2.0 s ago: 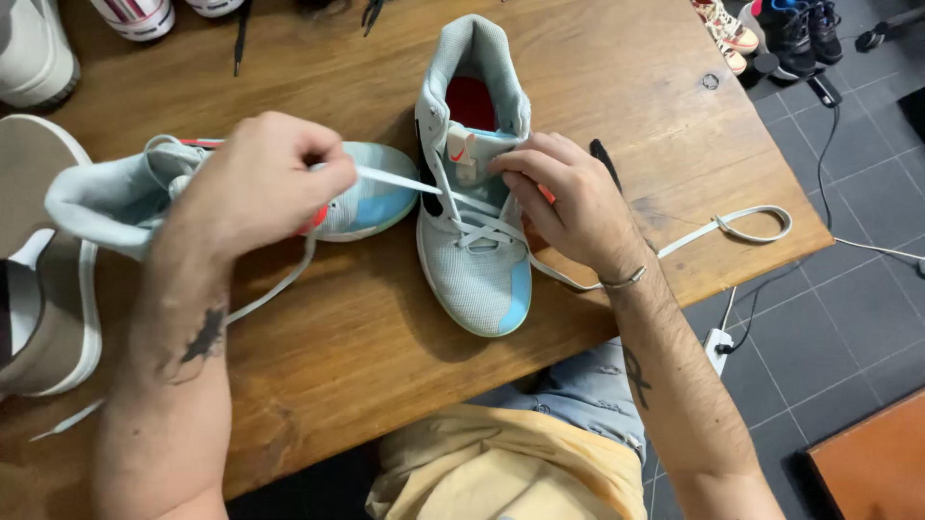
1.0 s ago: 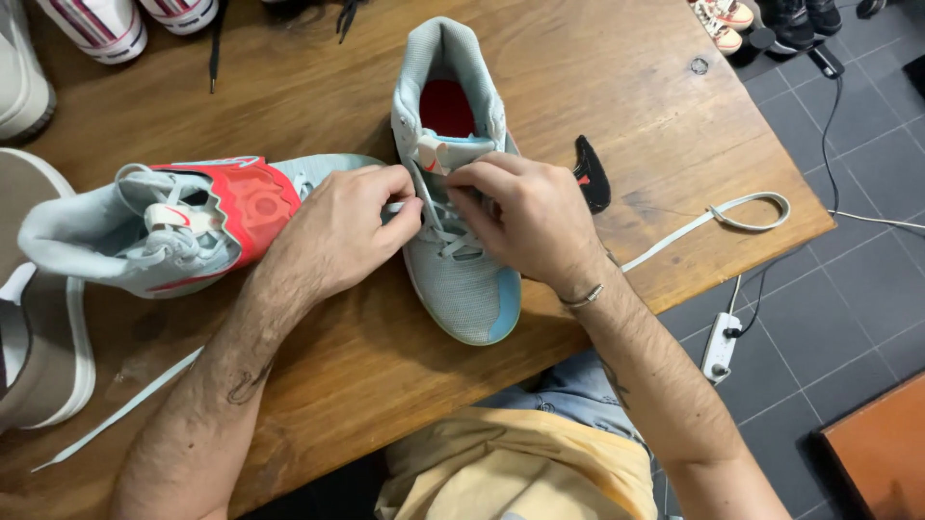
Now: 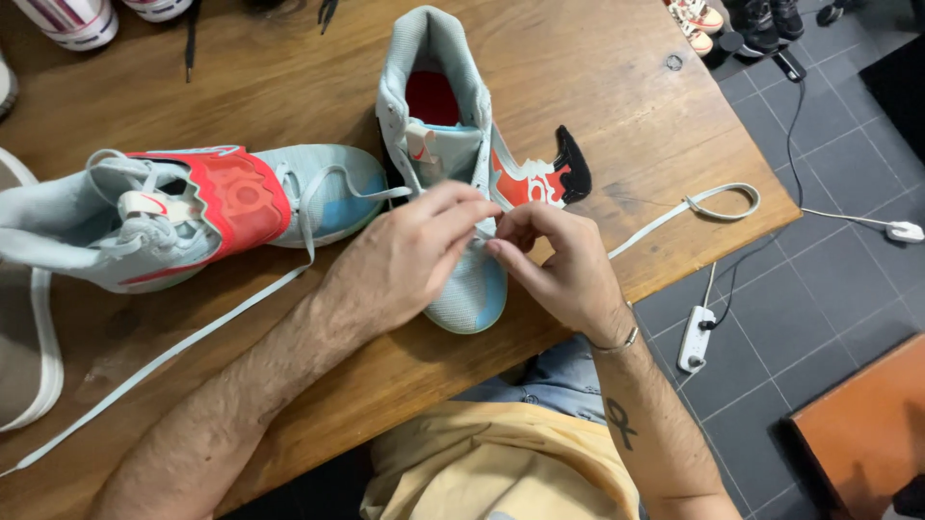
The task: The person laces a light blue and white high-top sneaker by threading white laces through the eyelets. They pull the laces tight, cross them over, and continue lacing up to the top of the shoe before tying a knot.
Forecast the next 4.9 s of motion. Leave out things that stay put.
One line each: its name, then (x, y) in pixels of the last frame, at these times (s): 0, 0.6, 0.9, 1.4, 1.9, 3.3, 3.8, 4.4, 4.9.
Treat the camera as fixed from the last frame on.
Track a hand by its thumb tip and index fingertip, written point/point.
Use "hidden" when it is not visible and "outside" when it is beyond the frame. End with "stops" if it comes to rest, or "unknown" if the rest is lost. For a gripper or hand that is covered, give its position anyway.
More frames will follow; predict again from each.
white flat shoelace: (484, 231) (509, 239) (553, 282) (542, 281) (465, 240) (424, 228) (449, 221) (449, 223) (458, 227)
left hand: (472, 236)/(500, 211) (456, 219)/(471, 215) (540, 308)/(559, 265) (518, 274)/(454, 298) unknown
right hand: (488, 243)/(501, 243) (606, 270)/(602, 285) (627, 311)/(619, 311) (658, 315)/(644, 321) (685, 309)/(667, 310) (514, 230)/(513, 237) (489, 198)/(491, 177) (487, 199)/(491, 175) (491, 189)/(487, 181)

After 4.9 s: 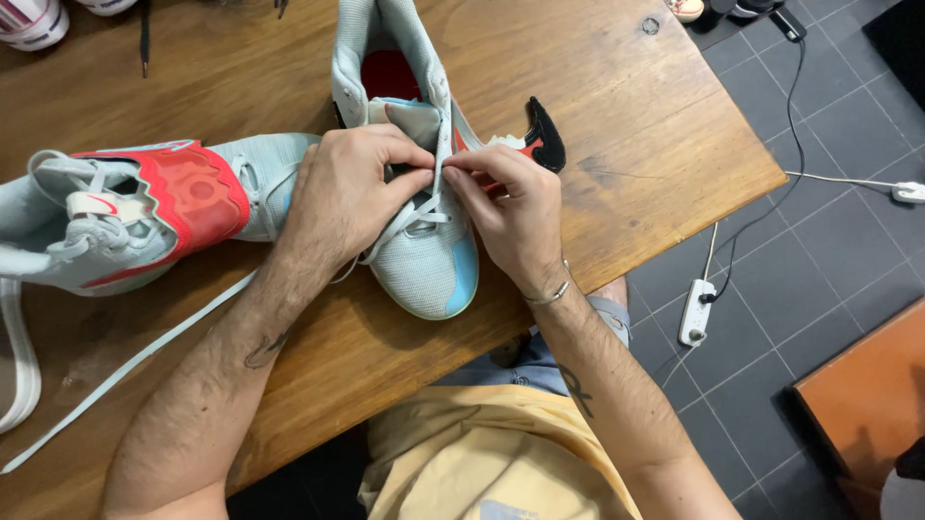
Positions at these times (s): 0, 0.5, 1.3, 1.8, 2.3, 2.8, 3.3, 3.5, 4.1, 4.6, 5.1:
white flat shoelace: (422, 208) (454, 167) (472, 169) (429, 205) (444, 192) (444, 186) (442, 191) (440, 187) (418, 195) stops
left hand: (427, 172)/(439, 165) (418, 127)/(381, 186) (409, 161)/(424, 164) (402, 179)/(398, 187) (424, 181)/(412, 181) (428, 185)/(419, 165) (442, 151)/(432, 174) (438, 150)/(437, 167) (374, 159)/(351, 161) (375, 177)/(348, 196) (328, 179)/(303, 212)
right hand: (454, 167)/(448, 158) (794, 130)/(790, 131) (883, 151)/(892, 165) (458, 155)/(469, 165) (456, 174)/(461, 166) (459, 168)/(463, 167) (452, 166)/(460, 163) (460, 161)/(466, 169) stops

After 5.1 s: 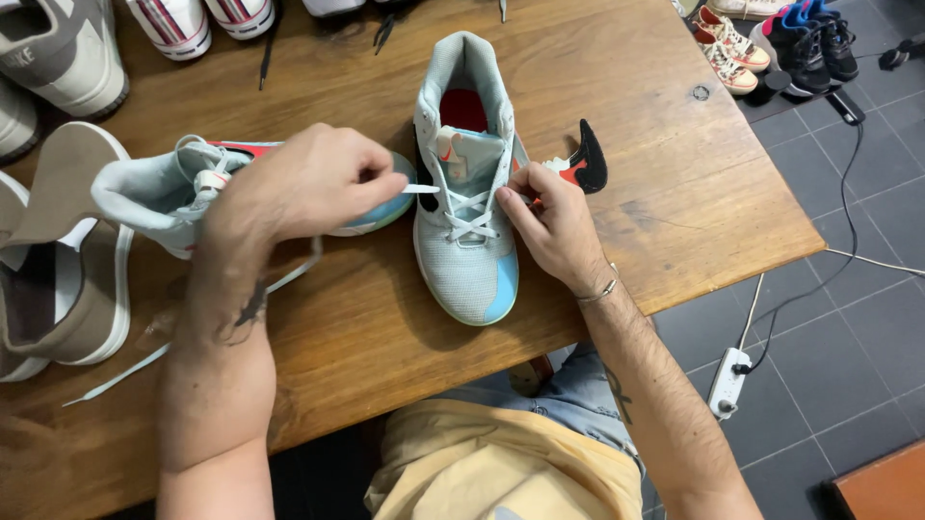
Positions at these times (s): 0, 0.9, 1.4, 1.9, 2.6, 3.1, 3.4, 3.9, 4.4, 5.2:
light blue high-top sneaker with open strap: (465, 181) (468, 183) (459, 185) (470, 201) (473, 193) stops
white flat shoelace: (465, 211) (479, 218) (467, 212) (495, 228) (517, 238) (589, 253) (577, 245) (596, 297) (493, 234) (528, 304)
left hand: (396, 185)/(370, 210) (477, 182)/(482, 165) (469, 250)/(404, 217) (476, 285)/(417, 209) (616, 323)/(595, 316) (541, 210)/(532, 210) (479, 176)/(480, 177) (497, 242)/(492, 235) (460, 164)/(485, 159) (514, 243)/(517, 258)
right hand: (502, 186)/(511, 195) (500, 194)/(506, 196) (543, 219)/(538, 237) (595, 280)/(586, 307) (624, 327)/(615, 346) (739, 351)/(711, 374) (796, 368)/(765, 389) outside (642, 354)/(610, 349) (538, 268)/(532, 280)

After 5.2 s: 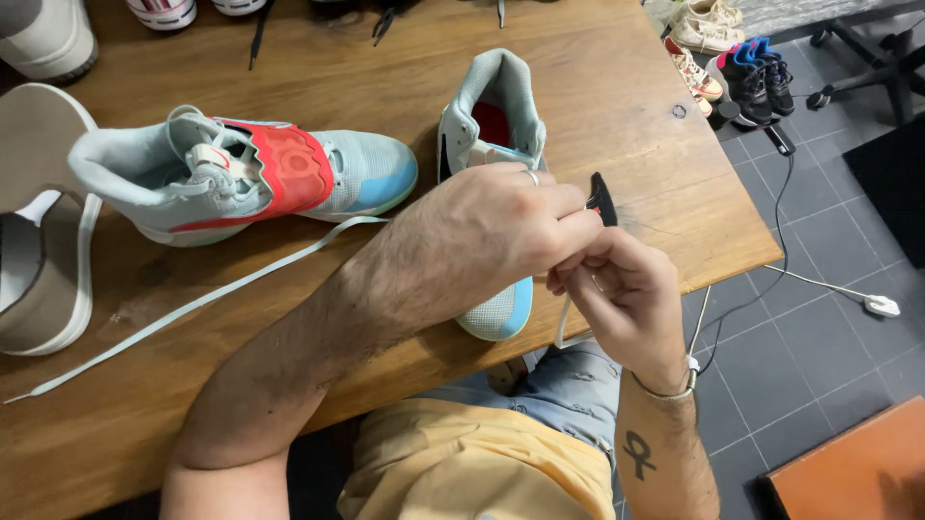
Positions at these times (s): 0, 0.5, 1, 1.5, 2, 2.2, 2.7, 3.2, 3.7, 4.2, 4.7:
light blue high-top sneaker with open strap: (491, 166) (491, 166) (479, 195) (479, 193) (486, 198) (487, 193) (487, 193) (486, 194) stops
white flat shoelace: (561, 296) (478, 229) (465, 228) (466, 227) (472, 221) (480, 222) (490, 205) (487, 182) (492, 184) (496, 199) (499, 194)
left hand: (551, 237)/(557, 250) (445, 163)/(452, 152) (439, 173)/(434, 163) (444, 172)/(442, 164) (471, 194)/(465, 156) (469, 206)/(470, 168) (470, 208)/(457, 173) (463, 201)/(452, 172) (471, 200)/(465, 165) (475, 210)/(469, 167) (472, 208)/(474, 165)
right hand: (568, 263)/(564, 274) (521, 212)/(533, 205) (484, 189)/(489, 165) (466, 183)/(476, 159) (473, 179)/(490, 165) (486, 179)/(512, 168) (692, 152)/(729, 161) (919, 238)/(906, 217) (842, 210)/(860, 212) (539, 181)/(546, 174) (551, 179)/(566, 198)

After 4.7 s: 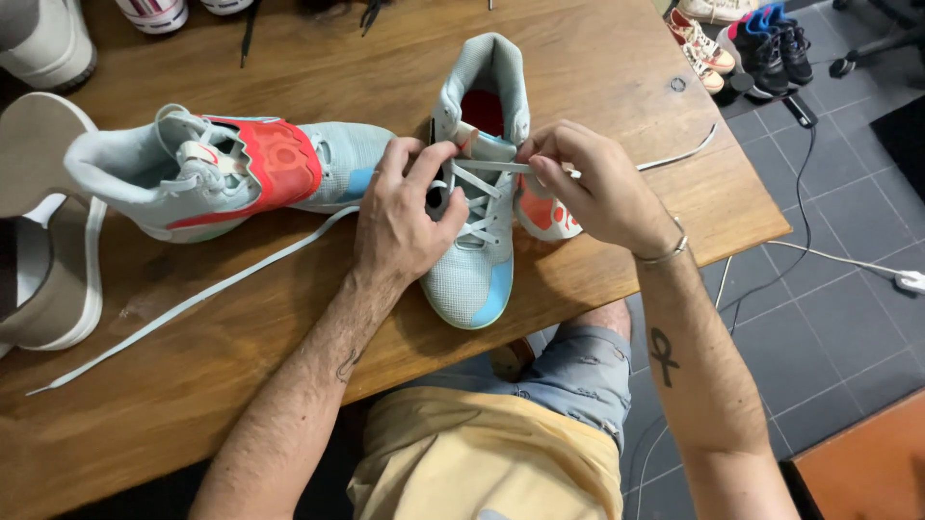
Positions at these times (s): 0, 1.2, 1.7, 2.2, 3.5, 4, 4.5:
white flat shoelace: (480, 176) (472, 183) (457, 198) (456, 236) (441, 209) (456, 207) (450, 207)
left hand: (457, 193)/(455, 149) (425, 165)/(423, 199) (392, 204)/(355, 264) (424, 322)/(439, 320) (424, 186)/(438, 189) (443, 176)/(432, 195) (428, 228)/(413, 236)
right hand: (531, 158)/(548, 177) (536, 159)/(556, 177) (507, 224)/(500, 224) (478, 302)/(461, 293) (437, 285)/(433, 271) (429, 294)/(423, 283) (448, 277)/(434, 269)

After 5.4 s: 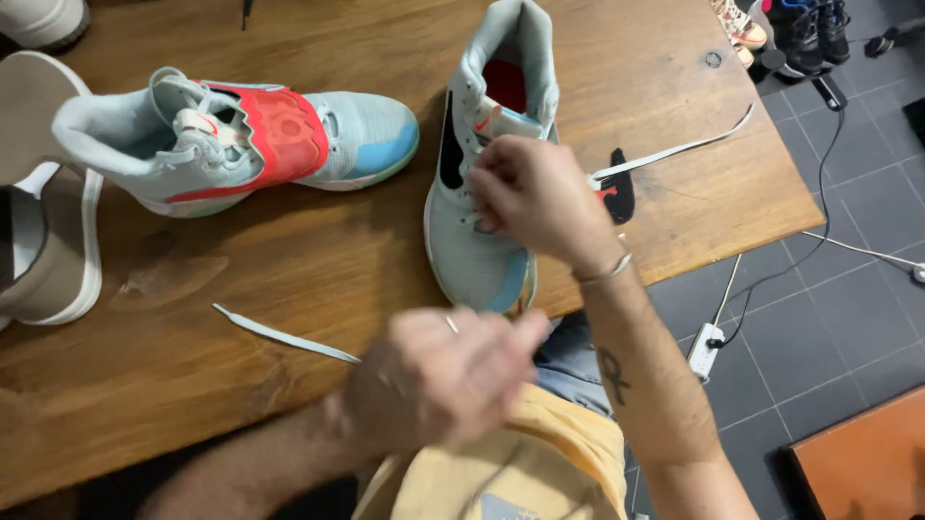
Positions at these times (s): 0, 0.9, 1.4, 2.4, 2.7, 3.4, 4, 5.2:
white flat shoelace: (523, 274) (514, 210) (540, 221) (559, 219) (588, 243) (503, 264) (552, 306) (610, 249)
left hand: (533, 367)/(549, 320) (511, 189)/(491, 205) (528, 203)/(511, 216) unknown
right hand: (473, 176)/(482, 195) (519, 197)/(531, 227) (561, 235)/(551, 267) (857, 361)/(828, 381) outside/(894, 461) (743, 396)/(732, 387) (600, 183)/(603, 187) (615, 157)/(631, 180)

